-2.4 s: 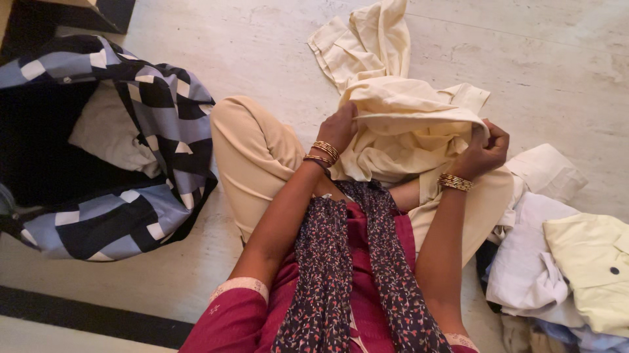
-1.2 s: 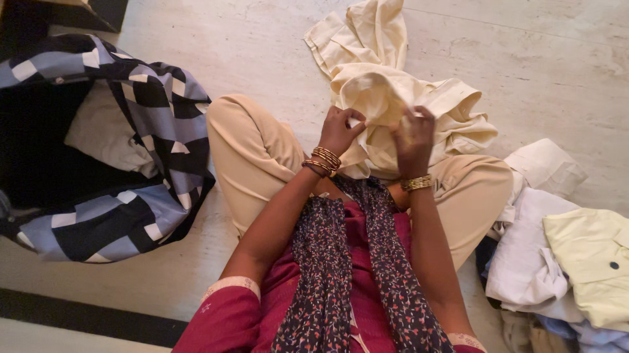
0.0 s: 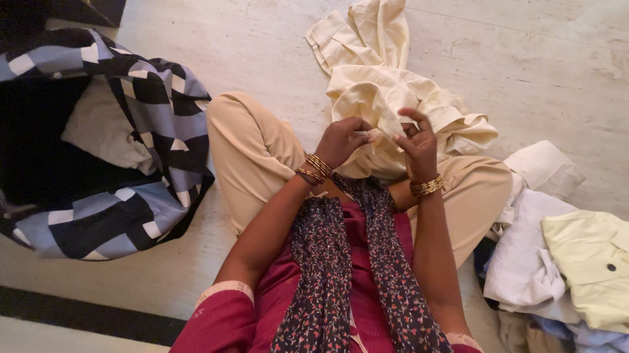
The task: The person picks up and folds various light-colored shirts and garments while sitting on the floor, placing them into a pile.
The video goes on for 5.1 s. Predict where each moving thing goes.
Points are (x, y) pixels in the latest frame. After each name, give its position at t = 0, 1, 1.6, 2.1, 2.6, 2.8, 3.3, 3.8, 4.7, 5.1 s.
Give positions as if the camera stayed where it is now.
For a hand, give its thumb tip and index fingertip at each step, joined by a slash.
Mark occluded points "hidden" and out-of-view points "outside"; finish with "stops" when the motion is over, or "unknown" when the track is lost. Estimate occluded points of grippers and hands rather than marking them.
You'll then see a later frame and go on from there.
left hand: (371, 139)/(368, 130) (376, 140)/(370, 133) (376, 137)/(374, 133) (373, 140)/(370, 139) (375, 133)/(375, 133) (370, 131)/(373, 132) (378, 134)/(381, 133) (370, 129)/(371, 131) (372, 133)/(364, 131) (372, 136)/(364, 134)
right hand: (394, 136)/(403, 114) (396, 133)/(399, 130) (385, 137)/(387, 131) (377, 142)/(382, 134) (378, 138)/(383, 133) (379, 137)/(383, 131) (386, 136)/(394, 134) (378, 136)/(384, 131) (375, 136)/(381, 134) (380, 136)/(378, 136)

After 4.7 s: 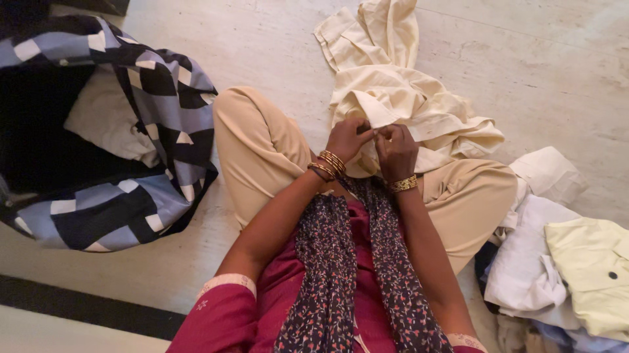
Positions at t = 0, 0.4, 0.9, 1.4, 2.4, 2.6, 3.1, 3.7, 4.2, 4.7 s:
cream button-up shirt: (399, 98) (395, 99) (394, 98) (397, 97) (380, 103) (381, 102) (384, 103) (390, 105) stops
left hand: (375, 132)/(367, 130) (375, 135)/(367, 132) (369, 129)/(361, 130) (370, 131)/(361, 128) (279, 73)/(280, 74) (277, 78)/(278, 80) (285, 81)/(288, 85) (307, 97)/(317, 94) (351, 132)/(344, 119) (341, 113)/(333, 111)
right hand: (378, 135)/(385, 134) (383, 135)/(381, 135) (373, 133)/(376, 128) (379, 130)/(382, 127) (403, 159)/(410, 136) (450, 142)/(445, 131) (465, 119)/(474, 116) (355, 126)/(357, 122) (348, 150)/(352, 134) (358, 141)/(364, 133)

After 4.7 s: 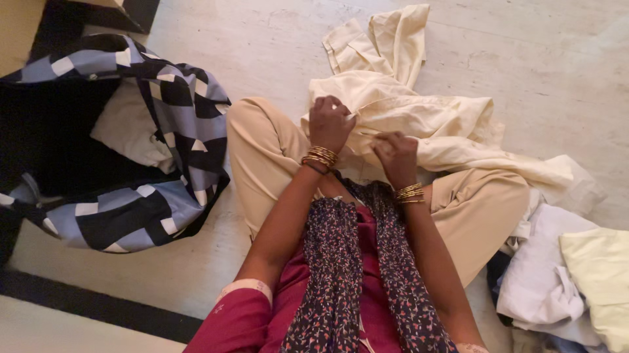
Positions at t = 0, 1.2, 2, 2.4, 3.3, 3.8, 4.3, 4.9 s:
left hand: (354, 118)/(346, 117) (373, 129)/(372, 125) (377, 134)/(379, 131) (378, 138)/(374, 131) (377, 134)/(378, 131) (379, 134)/(382, 130) (377, 135)/(381, 131) (368, 139)/(372, 128)
right hand: (370, 146)/(376, 137) (380, 142)/(384, 138) (385, 138)/(389, 137) (385, 139)/(387, 135) (383, 141)/(390, 138) (388, 136)/(393, 132) (385, 138)/(390, 136) (402, 133)/(406, 122)

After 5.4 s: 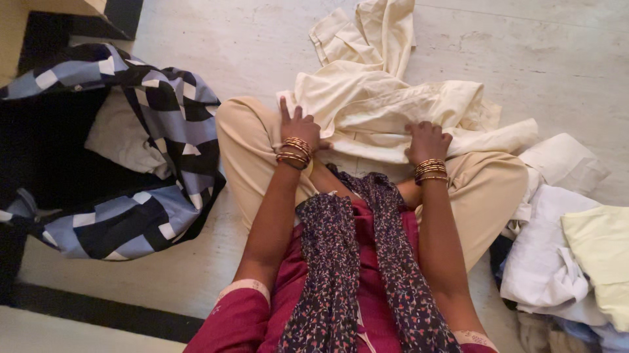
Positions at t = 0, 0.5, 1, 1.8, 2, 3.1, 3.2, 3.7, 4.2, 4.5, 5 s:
left hand: (327, 149)/(314, 133) (340, 114)/(339, 109) (346, 120)/(355, 111) (375, 118)/(372, 114) (381, 120)/(378, 112) (383, 136)/(384, 125) (384, 137)/(384, 126) (383, 127)/(380, 123) (377, 128)/(379, 124) (379, 125)/(377, 123) (378, 130)/(381, 125)
right hand: (409, 150)/(409, 129) (366, 153)/(369, 140) (376, 135)/(380, 132) (387, 126)/(392, 120) (390, 133)/(393, 127) (384, 138)/(392, 117) (386, 137)/(390, 128) (384, 127)/(392, 127) stops

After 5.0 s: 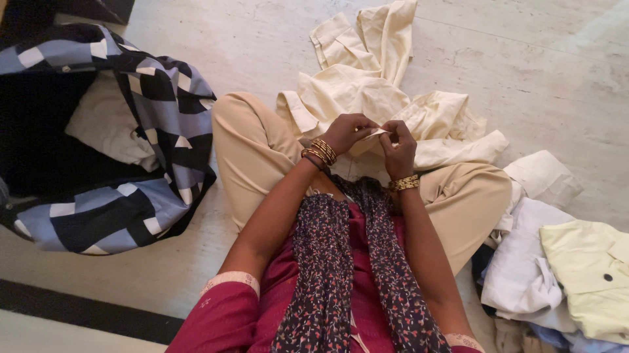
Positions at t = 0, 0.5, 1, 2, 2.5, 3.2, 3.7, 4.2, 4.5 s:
left hand: (373, 133)/(375, 127) (345, 118)/(349, 111) (342, 129)/(357, 123) (380, 121)/(378, 117) (388, 121)/(384, 115) (391, 125)/(389, 120) stops
right hand: (382, 132)/(385, 128) (427, 127)/(428, 118) (431, 126)/(435, 122) (389, 129)/(393, 126) (396, 125)/(400, 120) (397, 127)/(402, 123) (398, 130)/(402, 126) stops

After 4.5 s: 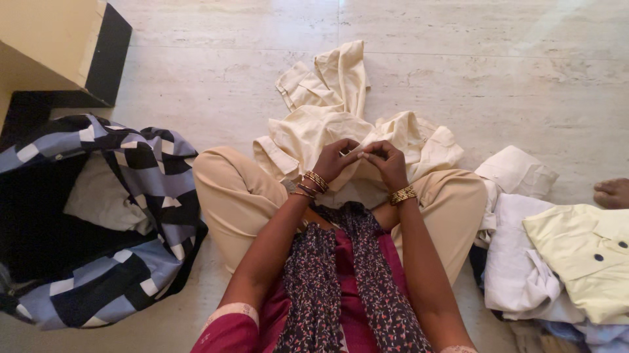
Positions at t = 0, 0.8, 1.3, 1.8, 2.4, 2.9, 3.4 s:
left hand: (360, 155)/(357, 148) (356, 159)/(358, 154) (359, 155)/(357, 151) (353, 151)/(359, 152) (352, 147)/(347, 145) (327, 178)/(337, 175) (354, 165)/(351, 151)
right hand: (365, 156)/(367, 149) (362, 159)/(366, 154) (360, 157)/(366, 152) (360, 157)/(365, 154) (375, 156)/(376, 139) (398, 176)/(410, 152) (369, 173)/(370, 162)

